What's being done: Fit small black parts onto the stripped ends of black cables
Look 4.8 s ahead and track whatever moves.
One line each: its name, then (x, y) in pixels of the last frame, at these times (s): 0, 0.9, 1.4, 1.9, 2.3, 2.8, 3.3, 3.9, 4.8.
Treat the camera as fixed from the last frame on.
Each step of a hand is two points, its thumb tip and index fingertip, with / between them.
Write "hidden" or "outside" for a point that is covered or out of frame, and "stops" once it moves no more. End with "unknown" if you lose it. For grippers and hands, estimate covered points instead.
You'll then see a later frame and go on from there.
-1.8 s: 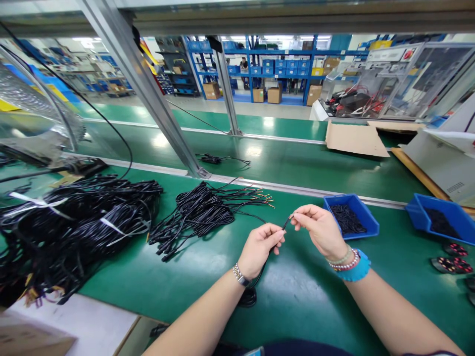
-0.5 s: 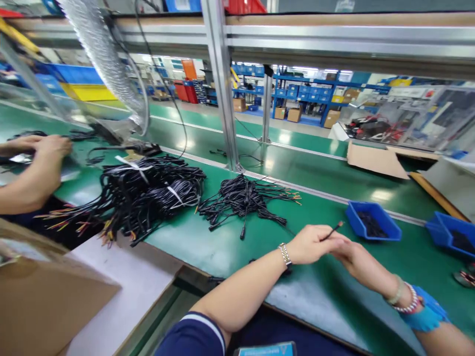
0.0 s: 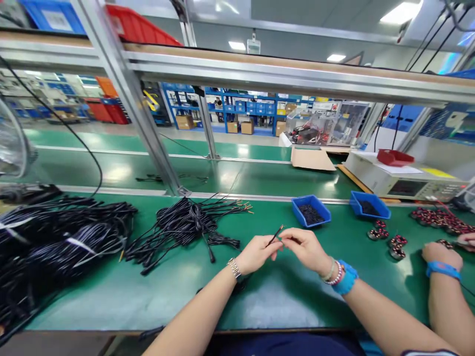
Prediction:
black cable with stripped ends: (241, 281) (244, 278) (242, 276) (240, 274) stops
small black sleeve: (277, 233) (257, 217) (255, 215) stops
small black sleeve: hidden hidden (307, 207) (286, 216) (270, 221) (271, 211) (271, 211) (266, 215) (267, 213)
left hand: (283, 244)/(280, 256) (269, 225)/(273, 228) (267, 223)/(269, 226) (266, 223)/(267, 227) (267, 225)/(270, 232) (267, 224)/(265, 229) (268, 225)/(265, 229) (265, 223)/(263, 229) (265, 223)/(260, 229)
right hand: (283, 242)/(278, 242) (308, 214)/(306, 217) (308, 210)/(308, 214) (288, 217)/(289, 220) (272, 223)/(273, 226) (272, 208)/(272, 211) (273, 208)/(272, 211) (266, 216)/(267, 216) (268, 213)/(269, 213)

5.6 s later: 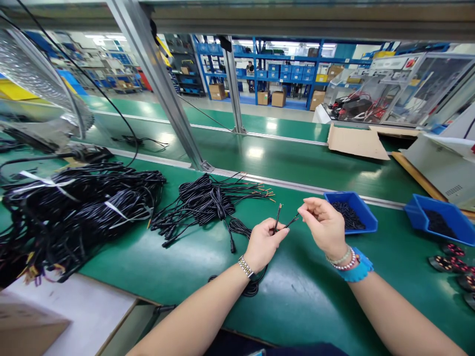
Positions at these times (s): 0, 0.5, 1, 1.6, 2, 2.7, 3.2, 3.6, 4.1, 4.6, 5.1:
black cable with stripped ends: (252, 286) (252, 286) (252, 286) (252, 286) (252, 285) (271, 225) (269, 141) (265, 157) stops
black cable with stripped ends: hidden hidden hidden hidden hidden hidden (239, 234) (239, 224) (237, 229) (228, 221) (220, 269)
small black sleeve: (278, 213) (277, 212) (276, 211) (278, 211) (278, 212) (296, 151) hidden hidden hidden hidden hidden
small black sleeve: (296, 216) (295, 216) (290, 217) (288, 219) (286, 222) (313, 164) hidden hidden hidden hidden hidden
left hand: (290, 230)/(285, 233) (289, 228)/(284, 232) (288, 226)/(283, 229) (288, 227)/(284, 231) (289, 227)/(284, 232) (256, 200)/(258, 193) (245, 213)/(247, 213) (246, 210)/(246, 210) (240, 209)/(236, 212) (233, 206)/(230, 188) (282, 295)/(287, 273)
right hand: (301, 211)/(303, 203) (301, 209)/(303, 202) (295, 215)/(300, 202) (293, 214)/(293, 218) (289, 217)/(288, 222) (278, 194)/(280, 202) (289, 92)/(292, 97) (301, 155)/(303, 155) (240, 210)/(240, 210) (278, 224)/(280, 223) (304, 241)/(305, 240)

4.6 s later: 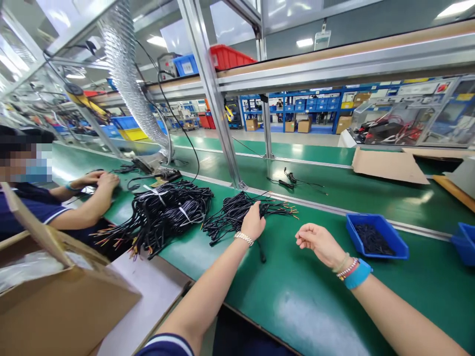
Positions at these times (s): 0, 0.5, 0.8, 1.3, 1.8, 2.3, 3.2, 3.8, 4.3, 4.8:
black cable with stripped ends: (258, 229) (251, 267) (248, 267) (253, 254) (255, 252) (261, 254) (256, 255) stops
small black sleeve: hidden hidden hidden hidden hidden hidden hidden (362, 226) (316, 221) (315, 223)
left hand: (263, 218)/(261, 203) (303, 302)/(308, 283) (318, 249)/(318, 252) (306, 232)/(303, 238) (310, 237)/(306, 242) (314, 243)/(310, 248) (306, 231)/(309, 234) (310, 237)/(307, 241) stops
right hand: (300, 234)/(302, 234) (324, 254)/(325, 254) (334, 246)/(333, 246) (328, 226)/(325, 223) (314, 233)/(310, 232) (317, 236)/(313, 239) (362, 239)/(361, 242) (362, 223)/(363, 229) (317, 221)/(315, 221) (315, 222)/(315, 223)

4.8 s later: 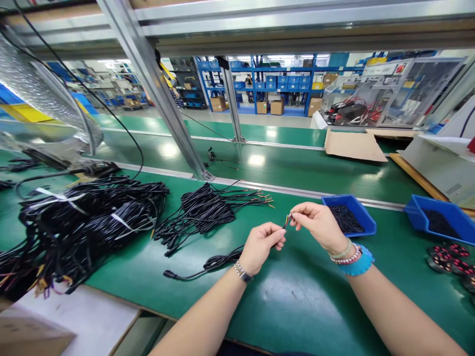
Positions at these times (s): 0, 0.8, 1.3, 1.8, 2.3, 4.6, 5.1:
small black sleeve: (291, 215) (289, 214) (284, 221) (286, 220) (283, 223) (278, 227) (269, 221)
right hand: (291, 214)/(291, 215) (293, 216)/(292, 207) (285, 222)/(286, 213) (295, 211)/(295, 210) (287, 220)/(288, 217) (344, 222)/(342, 225) (340, 204)/(338, 208)

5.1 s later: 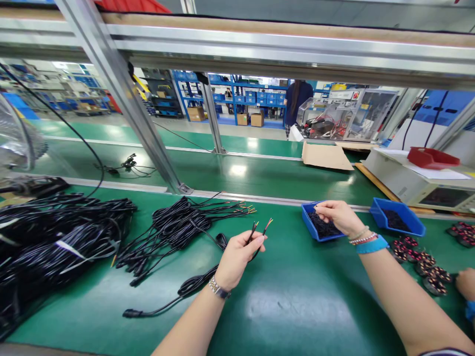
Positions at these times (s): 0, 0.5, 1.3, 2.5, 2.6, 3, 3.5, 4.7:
small black sleeve: (315, 208) (271, 218) (276, 219) (274, 220) (275, 220) (272, 220) (273, 220) (268, 224)
left hand: (264, 237)/(265, 241) (264, 240)/(260, 242) (266, 243)/(263, 245) (262, 238)/(257, 242) (261, 238)/(257, 243) (261, 239)/(258, 247) stops
right hand: (316, 210)/(315, 213) (273, 221)/(271, 222) (277, 221)/(276, 223) (273, 226)/(272, 227) (275, 223)/(274, 224) (274, 223)/(271, 225) (274, 223)/(271, 224) (269, 226)/(268, 229)

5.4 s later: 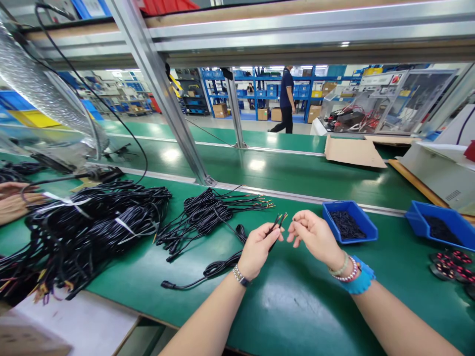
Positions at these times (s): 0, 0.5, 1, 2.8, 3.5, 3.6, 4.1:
black cable with stripped ends: (219, 268) (219, 267) (219, 266) (290, 177) stops
small black sleeve: (293, 219) (291, 217) (286, 225) hidden hidden hidden hidden
copper-wound ring coil: hidden hidden hidden hidden hidden (386, 268) (351, 259)
left hand: (281, 230)/(284, 237) (283, 232)/(285, 240) (284, 233)/(285, 245) (299, 257)/(301, 242) (365, 269)/(376, 269) (363, 269)/(380, 260) (357, 276)/(362, 251)
right hand: (294, 224)/(293, 222) (297, 217)/(295, 216) (290, 224)/(290, 226) (356, 193)/(350, 193) unknown

